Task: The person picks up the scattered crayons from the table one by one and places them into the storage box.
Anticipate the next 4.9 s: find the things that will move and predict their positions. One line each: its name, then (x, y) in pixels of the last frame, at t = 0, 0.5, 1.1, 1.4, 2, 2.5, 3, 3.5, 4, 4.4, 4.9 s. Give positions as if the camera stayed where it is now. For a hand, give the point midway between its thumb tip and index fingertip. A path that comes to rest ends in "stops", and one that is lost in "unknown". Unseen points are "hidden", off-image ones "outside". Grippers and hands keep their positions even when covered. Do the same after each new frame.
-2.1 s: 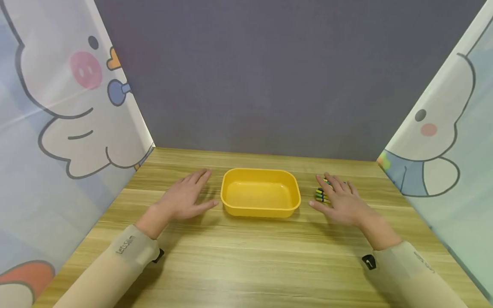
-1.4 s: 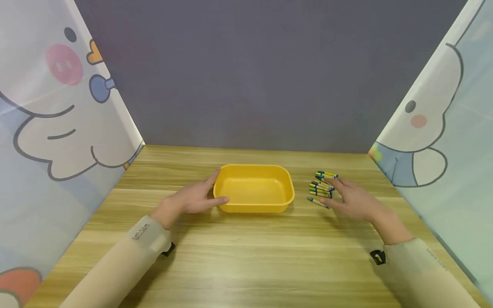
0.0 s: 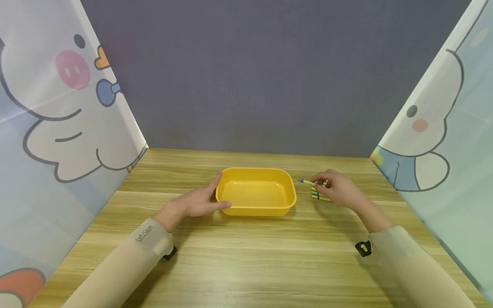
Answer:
blue crayon with yellow wrapper: (308, 182) (276, 173) (245, 175) (236, 177) (234, 188) stops
right hand: (315, 187) (281, 176) (248, 178) (238, 179) (236, 191) (238, 188) (236, 184) (264, 168) (327, 182) (334, 188) (345, 191)

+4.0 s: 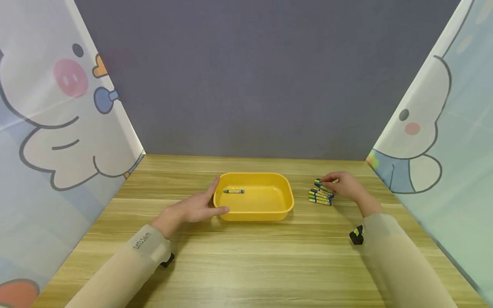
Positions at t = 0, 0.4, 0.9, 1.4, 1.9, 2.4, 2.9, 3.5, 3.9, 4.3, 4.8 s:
dark blue crayon with yellow wrapper: (324, 188) (326, 189) (333, 190) (335, 192) (321, 182) (282, 176) (242, 185) (233, 194) stops
right hand: (324, 185) (331, 191) (341, 193) (344, 196) (328, 185) (289, 178) (247, 187) (235, 196) (235, 196) (235, 195) (241, 187)

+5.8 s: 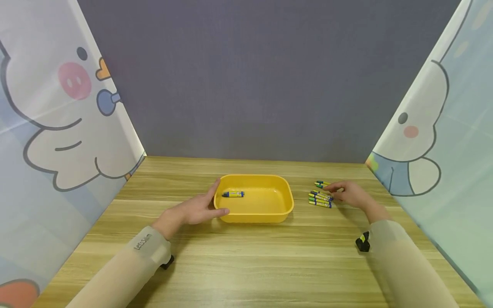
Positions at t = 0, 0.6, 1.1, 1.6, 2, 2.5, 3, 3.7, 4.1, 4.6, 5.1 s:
orange-yellow crayon with yellow wrapper: (324, 195) (325, 195) (326, 190) (303, 180) (275, 181) (248, 184) (233, 194) (230, 197) stops
right hand: (331, 194) (333, 199) (334, 193) (310, 184) (283, 184) (254, 188) (239, 196) (234, 200) (234, 192) (280, 176) (323, 191)

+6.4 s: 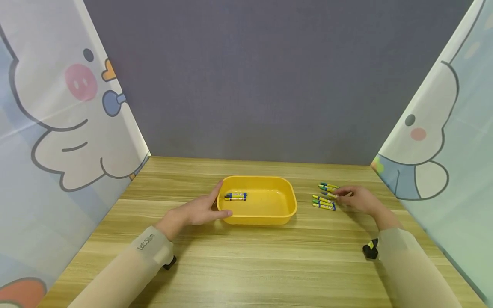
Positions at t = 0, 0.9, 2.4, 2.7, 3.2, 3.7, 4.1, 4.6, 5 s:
blue crayon with yellow wrapper: (330, 194) (277, 182) (233, 201) stops
right hand: (338, 199) (283, 184) (236, 204) (236, 203) (235, 201) (235, 202) (249, 189) (312, 186) (326, 198)

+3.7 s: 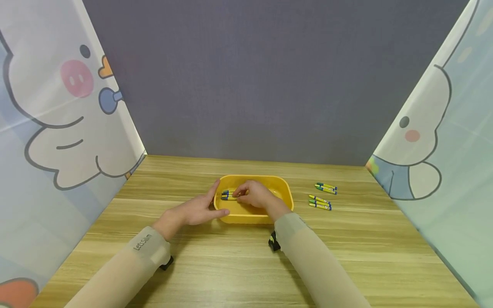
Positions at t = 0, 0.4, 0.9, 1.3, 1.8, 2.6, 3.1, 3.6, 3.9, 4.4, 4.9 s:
yellow crayon with yellow wrapper: (319, 198) (319, 198) (319, 198) (319, 198) (325, 200) (310, 185) (271, 183) (240, 193) (231, 198) stops
right hand: (233, 201) (246, 189) (309, 186) (323, 198) (332, 201) (318, 190) (277, 187) (242, 196) (234, 201) stops

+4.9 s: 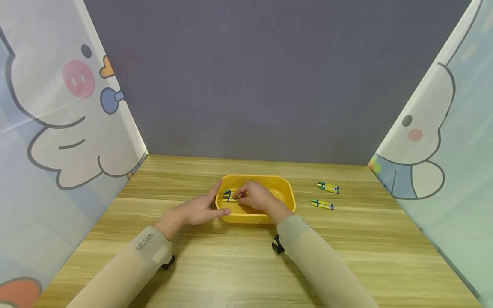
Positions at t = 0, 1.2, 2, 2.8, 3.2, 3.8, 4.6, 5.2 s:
green crayon with yellow wrapper: (322, 203) (322, 203) (322, 203) (332, 201) (320, 190) (284, 179) (241, 193) (232, 202)
right hand: (234, 203) (324, 198) (330, 203) (340, 206) (328, 194) (291, 183) (246, 195) (234, 204)

